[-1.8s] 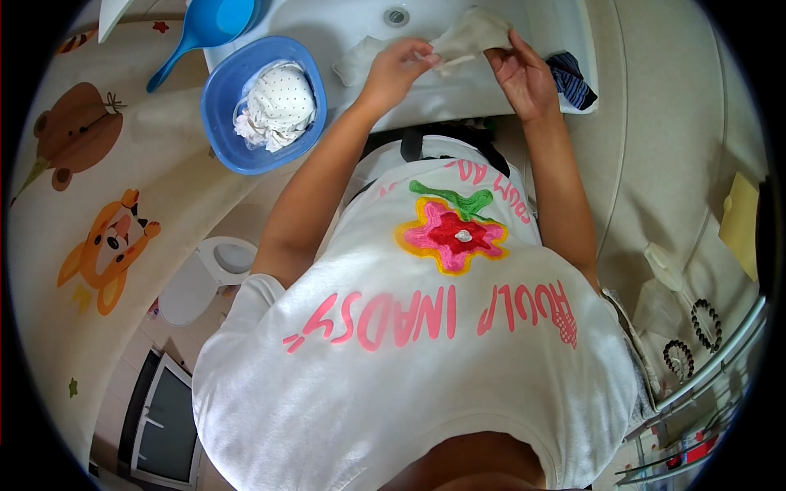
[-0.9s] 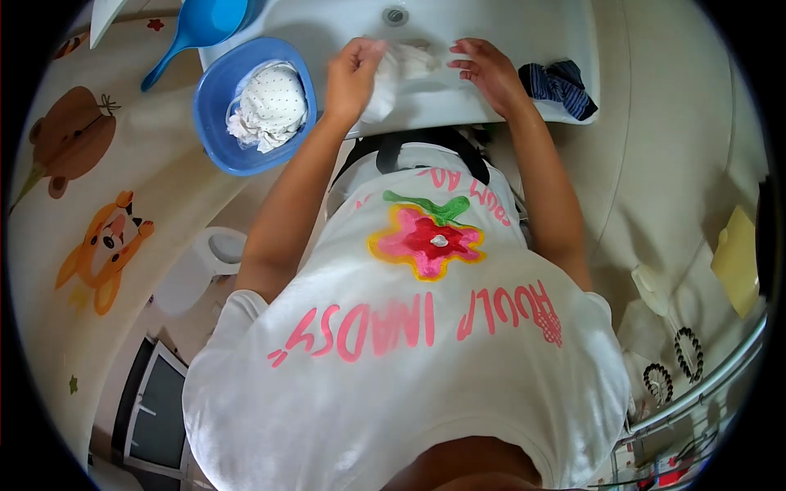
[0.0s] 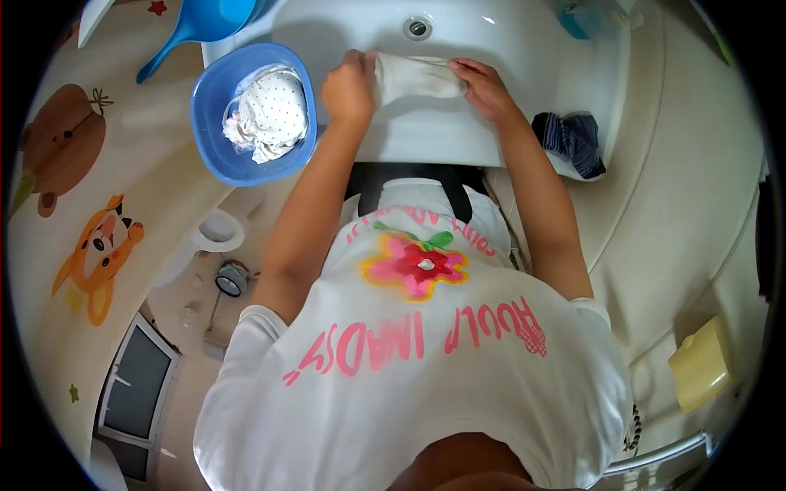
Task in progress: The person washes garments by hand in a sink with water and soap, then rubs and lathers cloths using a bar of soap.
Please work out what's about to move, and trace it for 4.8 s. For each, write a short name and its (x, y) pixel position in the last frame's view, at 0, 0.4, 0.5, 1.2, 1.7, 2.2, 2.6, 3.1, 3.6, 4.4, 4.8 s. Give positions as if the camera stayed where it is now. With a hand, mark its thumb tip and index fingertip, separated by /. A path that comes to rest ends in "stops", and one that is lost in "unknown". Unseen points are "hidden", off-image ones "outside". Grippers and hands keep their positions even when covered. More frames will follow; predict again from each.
white cloth: (415, 77) (406, 64) (407, 67) (410, 35) (411, 31) (411, 27) (402, 33) (385, 30) (400, 23) (380, 16) (400, 17)
left hand: (373, 54)/(361, 65) (373, 49)/(366, 47) (386, 58)/(381, 46) outside unknown
right hand: (453, 63)/(447, 63) (429, 49)/(439, 49) (429, 55)/(444, 44) (429, 24)/(420, 21) unknown

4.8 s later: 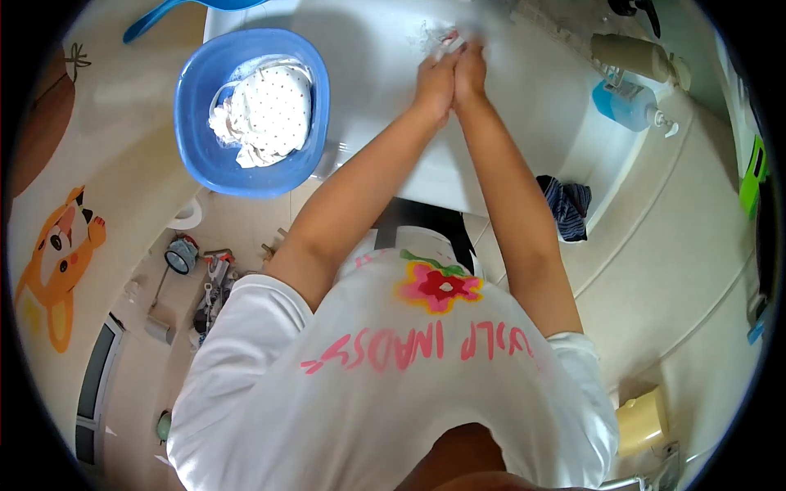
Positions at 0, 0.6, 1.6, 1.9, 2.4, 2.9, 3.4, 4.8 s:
white cloth: (442, 41) (443, 70) (429, 120) (439, 111) (449, 111) (507, 142) (482, 152) (447, 155)
chrome faucet handle: (491, 6) (491, 21) hidden hidden hidden hidden (521, 17) (521, 17)
left hand: (458, 47)/(447, 33) (455, 46)/(460, 51) (442, 92)/(437, 111) (413, 71)/(457, 71) (418, 77)/(424, 60) (436, 89)/(423, 97) (476, 116)/(486, 116) (448, 154)/(463, 137)
right hand: (476, 35)/(445, 38) (500, 19)/outside (468, 141)/(457, 130) (460, 134)/(454, 120) (517, 143)/(506, 123) (539, 159)/(538, 129) (494, 215)/(508, 191) (455, 259)/(448, 259)

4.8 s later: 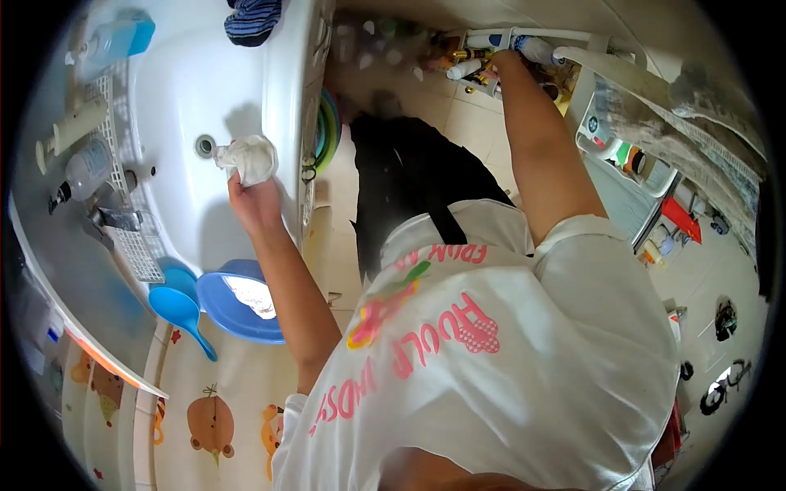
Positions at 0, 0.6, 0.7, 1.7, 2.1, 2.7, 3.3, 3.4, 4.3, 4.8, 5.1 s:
white cloth: (249, 160) (244, 160) (243, 162) (181, 211) (168, 207) (178, 198) (180, 214) (179, 238) (177, 217) (175, 201) (187, 194)
yellow soap bar: hidden hidden hidden hidden hidden (167, 178) hidden hidden (174, 221) (171, 192) (187, 184)
left hand: (238, 170)/(233, 147) (226, 173)/(227, 152) (223, 174)/(225, 153) (181, 210)/(171, 205) (161, 224)/(158, 201) (175, 218)/(165, 192) (174, 228)/(166, 208) (176, 239)/(165, 219) (162, 232)/(153, 206) (171, 211)/(169, 187) (177, 207)/(165, 196)
right hand: (494, 53)/(494, 63) (510, 60)/(516, 66) (511, 60)/(516, 65) (102, 222)/(115, 227) (87, 228)/(98, 237) (151, 182)/(156, 190) (129, 246)/(133, 244) (169, 253)/(158, 253) (166, 173)/(187, 164) (163, 191)/(167, 191) (179, 189)/(182, 183)

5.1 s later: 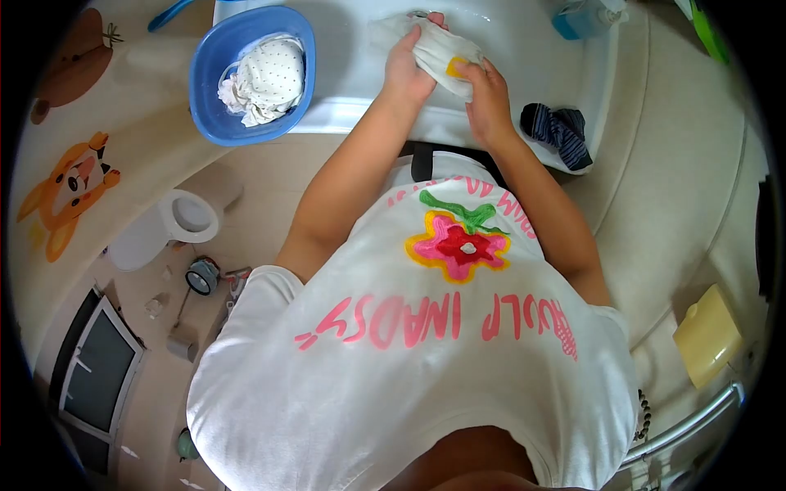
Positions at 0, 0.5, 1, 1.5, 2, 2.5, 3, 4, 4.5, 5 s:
white cloth: (436, 52) (407, 37) (410, 45) (404, 40) (408, 32) (406, 46) (429, 50) (443, 54) (419, 50) (421, 111)
left hand: (415, 25)/(430, 15) (441, 42)/(447, 31) (421, 27)/(441, 27) (419, 32)/(439, 29) (418, 28)/(436, 25) (427, 40)/(441, 38) (415, 38)/(435, 35) (413, 22)/(431, 15) (431, 51)/(443, 53) (434, 118)/(438, 125)
right hand: (461, 64)/(453, 55) (444, 21)/(432, 13) (422, 25)/(421, 21) (430, 24)/(423, 30) (425, 36)/(414, 33) (428, 28)/(423, 26) (437, 21)/(427, 19) (469, 51)/(465, 34) (440, 51)/(431, 38) (432, 118)/(430, 103)

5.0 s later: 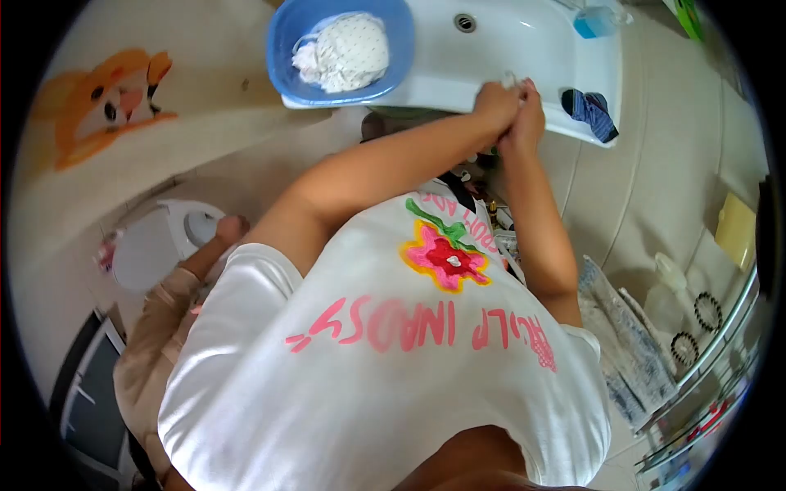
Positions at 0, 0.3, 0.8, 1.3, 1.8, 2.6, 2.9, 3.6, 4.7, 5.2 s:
white cloth: (511, 83) (459, 127) (195, 208) (112, 204) (91, 164) (73, 146) (68, 138) (72, 143) (63, 136) (65, 142)
yellow soap bar: hidden hidden hidden (106, 194) (91, 143) hidden hidden (69, 132) hidden hidden
left hand: (522, 89)/(518, 98) (471, 127)/(465, 131) (178, 211)/(175, 206) (112, 221)/(120, 208) (86, 183)/(94, 173) (65, 139)/(73, 122) (60, 132)/(69, 116) (67, 143)/(76, 136) (61, 141)/(68, 128) (62, 139)/(72, 126)
right hand: (529, 85)/(519, 77) (469, 120)/(460, 114) (197, 196)/(196, 190) (99, 189)/(101, 195) (84, 138)/(85, 138) (69, 148)/(69, 138) (66, 146)/(65, 133) (66, 127)/(69, 118) (65, 153)/(61, 142) (66, 162)/(62, 152)

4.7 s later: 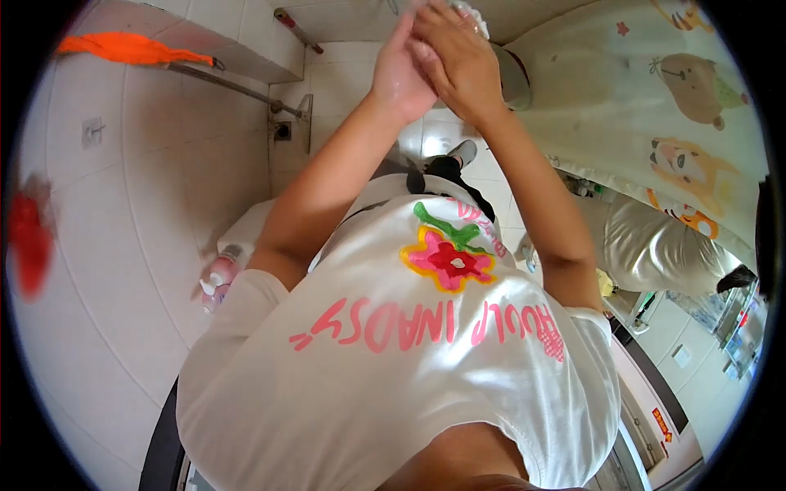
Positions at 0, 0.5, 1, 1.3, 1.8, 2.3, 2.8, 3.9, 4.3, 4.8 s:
white cloth: (467, 21) (457, 34) (437, 42) (453, 42) (441, 92) (440, 35) (449, 52) (455, 60) (431, 51) (399, 25)
left hand: (404, 15)/(445, 13) (407, 15)/(446, 18) (405, 28)/(444, 32) (397, 29)/(438, 31) (419, 43)/(452, 45) (399, 30)/(435, 27) (428, 20)/(452, 21) (432, 27)/(444, 16) (407, 38)/(432, 34) (368, 21)/(401, 19)
right hand: (421, 48)/(419, 20) (421, 67)/(412, 37) (416, 50)/(420, 16) (406, 69)/(404, 32) (435, 43)/(439, 8) (414, 78)/(407, 35) (496, 27)/(468, 13) (436, 53)/(455, 48) (423, 48)/(435, 31) (379, 25)/(391, 7)

